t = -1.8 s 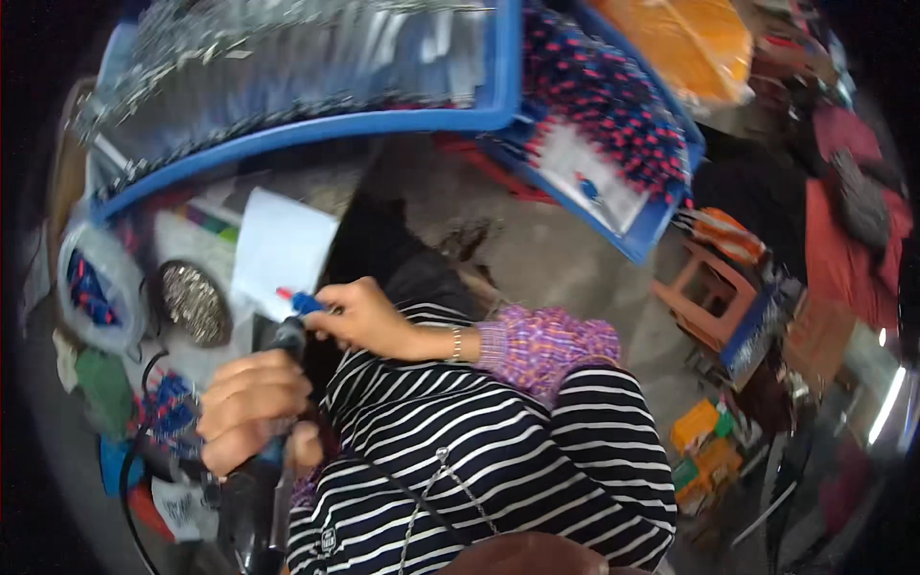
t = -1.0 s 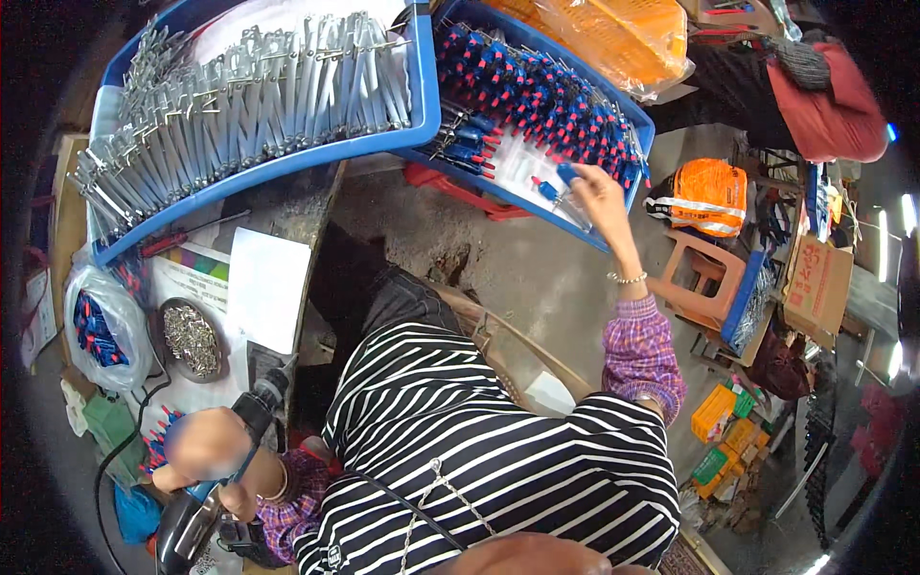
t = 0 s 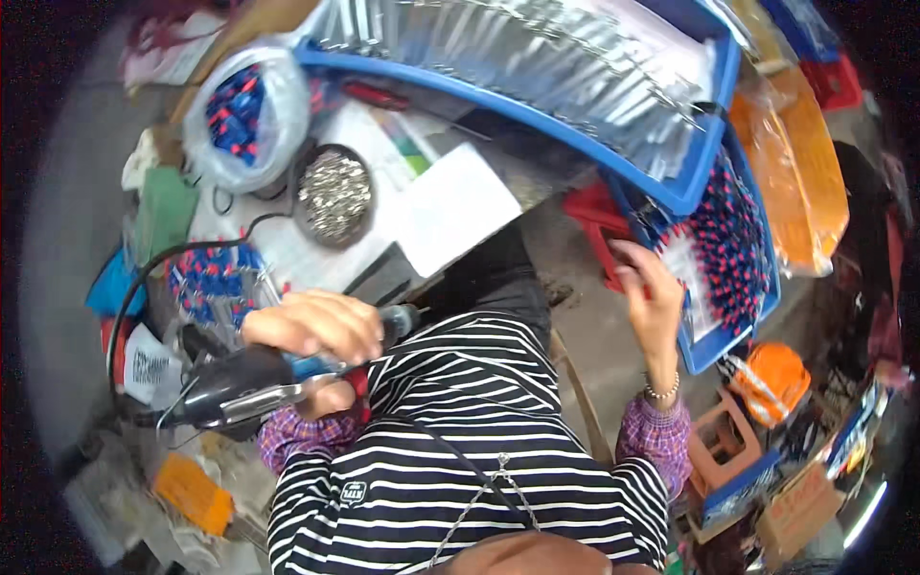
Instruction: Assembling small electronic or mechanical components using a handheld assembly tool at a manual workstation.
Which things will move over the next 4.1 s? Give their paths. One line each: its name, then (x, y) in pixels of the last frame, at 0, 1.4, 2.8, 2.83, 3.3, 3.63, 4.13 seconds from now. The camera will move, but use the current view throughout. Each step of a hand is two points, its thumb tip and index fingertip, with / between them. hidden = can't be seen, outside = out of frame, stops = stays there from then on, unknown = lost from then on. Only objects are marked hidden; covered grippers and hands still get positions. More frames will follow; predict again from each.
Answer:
black corded electric screwdriver: (287, 371) (330, 383) (357, 402) (358, 402) (344, 398) (271, 382) (301, 371)
metal compass with blue and red head: hidden (258, 369) (248, 359) (240, 362) (337, 95) (494, 254) (445, 274)
left hand: (349, 412)/(306, 346) (363, 422)/(333, 385) (367, 439)/(366, 406) (367, 438)/(366, 406) (365, 436)/(353, 400) (333, 414)/(309, 366) (378, 392)/(335, 328)
right hand: (624, 270)/(621, 246) (345, 87)/(324, 73) (273, 349)/(257, 342) (265, 347)/(249, 342) (387, 94)/(374, 62) (499, 246)/(492, 245) (443, 281)/(441, 287)

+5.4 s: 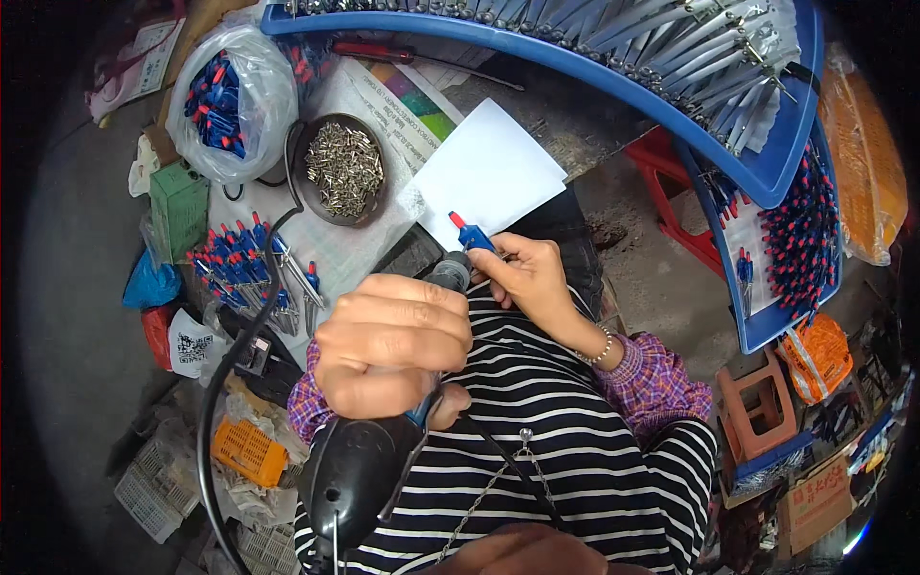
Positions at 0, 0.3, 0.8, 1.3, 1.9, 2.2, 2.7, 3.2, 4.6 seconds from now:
black corded electric screwdriver: (385, 424) (372, 408) (367, 395) (413, 397) (395, 375) (324, 370) (342, 358) (378, 327) (331, 333)
metal compass with blue and red head: (479, 243) (480, 242) (489, 239) (497, 244) (509, 247) (754, 261) (746, 270) (838, 418) hidden
left hand: (484, 395)/(422, 377) (468, 402)/(416, 368) (460, 390)/(395, 361) (488, 393)/(448, 369) (444, 406)/(379, 349) (324, 419)/(276, 362) (361, 390)/(320, 328) (326, 368)/(299, 313) (341, 357)/(322, 305)
right hand: (474, 255)/(471, 263) (475, 251)/(473, 258) (478, 251)/(474, 259) (462, 250)/(462, 263) (475, 249)/(473, 252) (749, 274)/(757, 256) (740, 287)/(747, 274) outside (753, 268)/(760, 257)

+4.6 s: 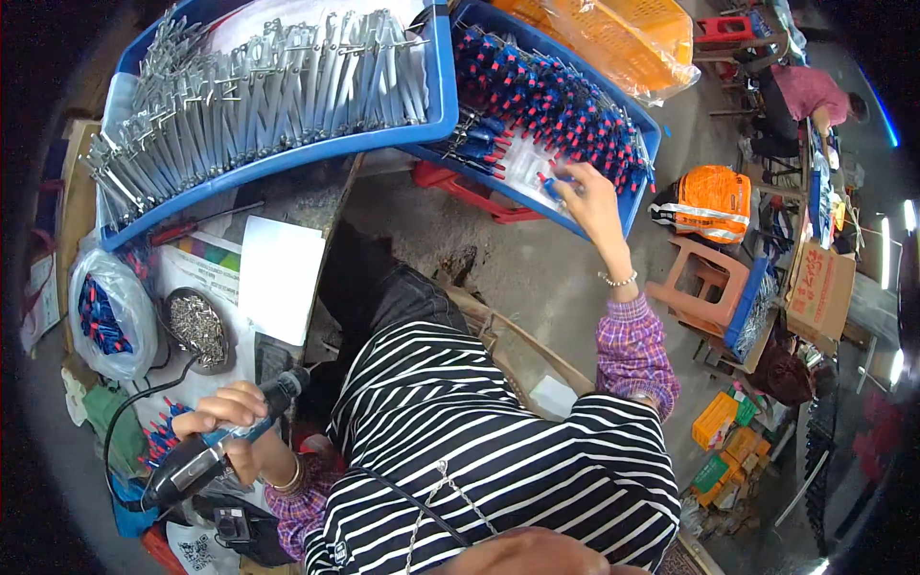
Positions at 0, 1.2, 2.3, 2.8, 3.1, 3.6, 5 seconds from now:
black corded electric screwdriver: (223, 438) (228, 432) (227, 421) (225, 418) (230, 420) (230, 419) (275, 430)
left hand: (237, 452)/(210, 422) (242, 440)/(211, 410) (235, 430)/(212, 398) (235, 428)/(208, 398) (239, 429)/(211, 397) (239, 429)/(211, 396) (330, 436)/(289, 425)
right hand: (558, 186)/(560, 173) (556, 205)/(558, 182) (580, 194)/(572, 181) (632, 193)/(631, 186) (643, 187)/(660, 176) (660, 176)/(664, 170) (299, 352)/(278, 353)

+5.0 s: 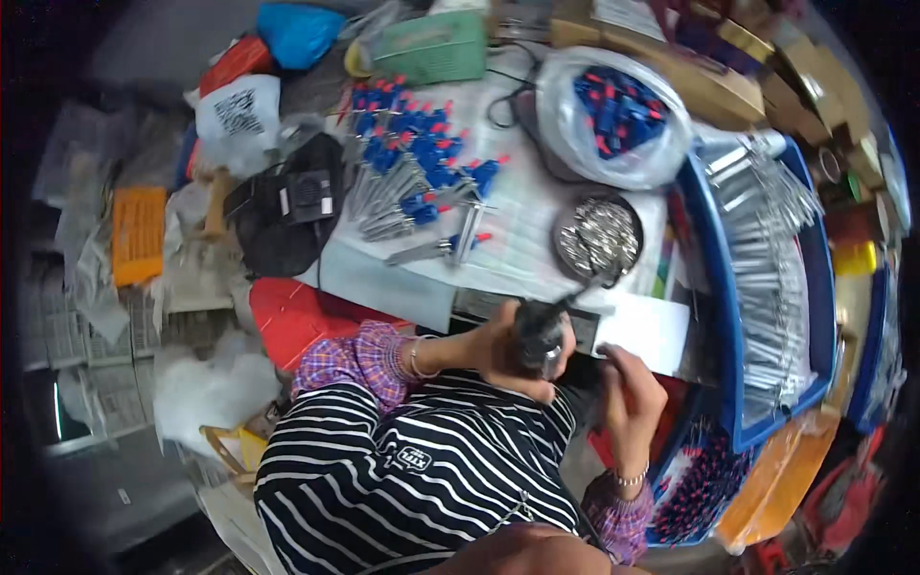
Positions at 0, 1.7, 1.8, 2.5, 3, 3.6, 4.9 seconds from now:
black corded electric screwdriver: (536, 338) (462, 373) (463, 372) (638, 306) (682, 281) (641, 355) (638, 390)
metal compass with blue and red head: hidden (541, 276) (554, 286) (615, 367) (603, 369) hidden (592, 354)
folded white paper: (640, 331) (640, 331) (640, 331) (640, 331) (641, 330) (630, 348) (640, 327)
left hand: (546, 403)/(560, 365) (478, 429)/(505, 396) (482, 429)/(507, 395) (640, 362)/(660, 296) (695, 338)/(704, 278) (617, 416)/(657, 344) (622, 438)/(648, 382)
right hand: (612, 366)/(610, 345) (532, 287)/(538, 268) (546, 294)/(551, 274) (611, 370)/(608, 358) (597, 371)/(591, 366) (587, 355)/(575, 358) (589, 356)/(577, 359)

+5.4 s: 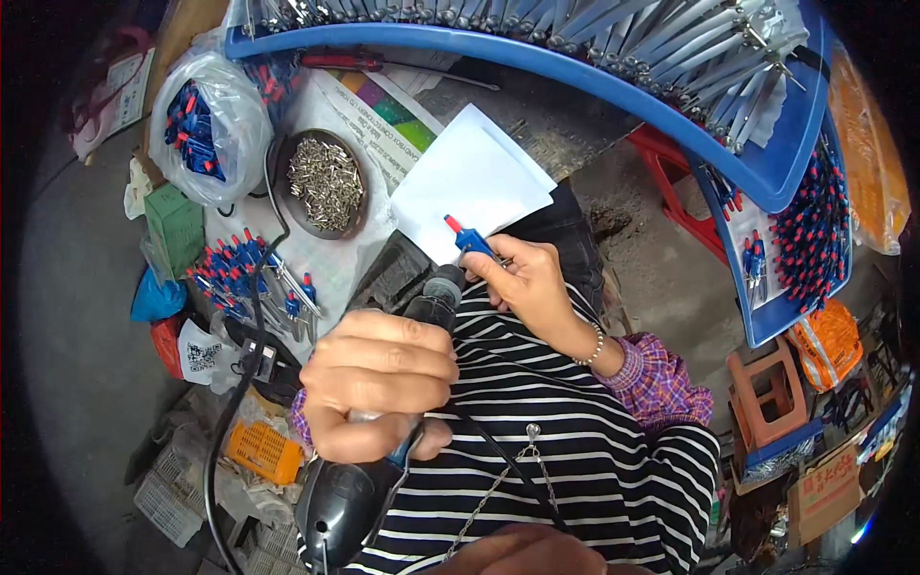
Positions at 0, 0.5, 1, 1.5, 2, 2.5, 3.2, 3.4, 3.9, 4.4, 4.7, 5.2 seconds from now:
black corded electric screwdriver: (374, 453) (372, 450) (363, 438) (374, 448) (382, 422) (367, 409) (313, 406) (308, 407) (294, 404) (308, 393) (311, 397) (289, 401)
metal compass with blue and red head: (476, 246) (474, 245) (477, 243) (473, 245) (468, 241) (483, 246) (752, 254) (753, 256) (753, 252) (753, 246) (754, 248) (752, 261)
left hand: (455, 429)/(392, 418) (459, 428)/(396, 415) (450, 421)/(375, 409) (467, 419)/(397, 411) (454, 408)/(393, 396) (411, 419)/(348, 379) (341, 425)/(290, 389) (339, 423)/(286, 382) (324, 412)/(279, 372) (329, 403)/(283, 359) (333, 406)/(297, 365) (333, 416)/(291, 374)
right hand: (469, 260)/(468, 267) (467, 258)/(468, 264) (469, 257)/(467, 260) (468, 259)/(465, 264) (456, 252)/(460, 265) (466, 249)/(468, 257) (738, 265)/(749, 252) (751, 269)/(758, 255) (756, 276)/(756, 263) (759, 262)/(763, 240) (748, 246)/(749, 228) (751, 241)/(752, 231)

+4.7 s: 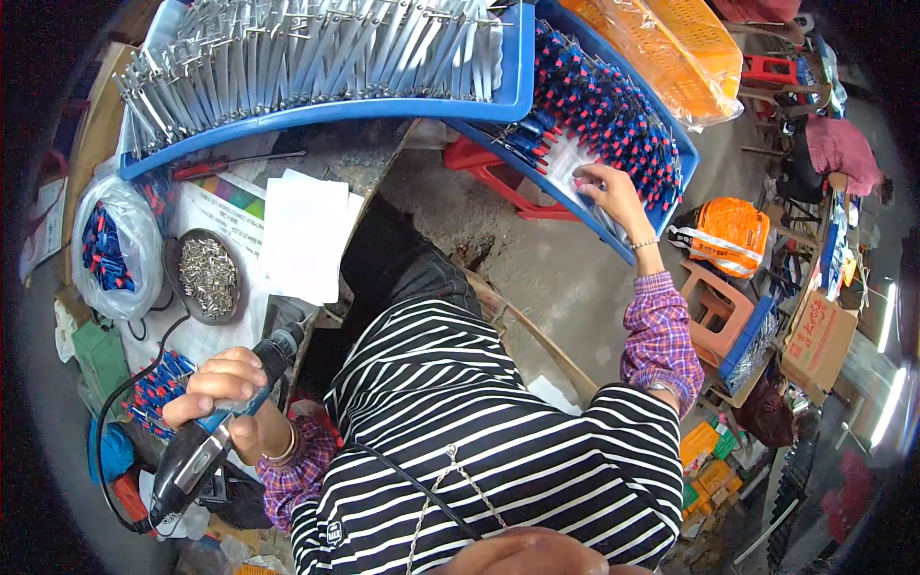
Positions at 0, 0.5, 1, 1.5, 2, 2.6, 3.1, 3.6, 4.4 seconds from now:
black corded electric screwdriver: (223, 428) (204, 432) (202, 464) (204, 479) (281, 467) (287, 457) (275, 464) (255, 491) (143, 436)
metal compass with blue and red head: hidden hidden hidden hidden (191, 376) (191, 376) (198, 362) (193, 357) (411, 239)
left hand: (243, 434)/(205, 401) (241, 435)/(202, 408) (241, 467)/(195, 439) (252, 476)/(203, 449) (317, 478)/(288, 458) (322, 474)/(288, 452) (308, 474)/(281, 455) (299, 494)/(260, 472) (169, 389)/(127, 387)
right hand: (585, 190)/(579, 176) (588, 185)/(586, 178) (412, 205)/(387, 183) (362, 206)/(332, 195) (257, 368)/(224, 379) (217, 362)/(201, 369) (218, 359)/(208, 362) (219, 377)/(211, 376) (419, 241)/(400, 205)

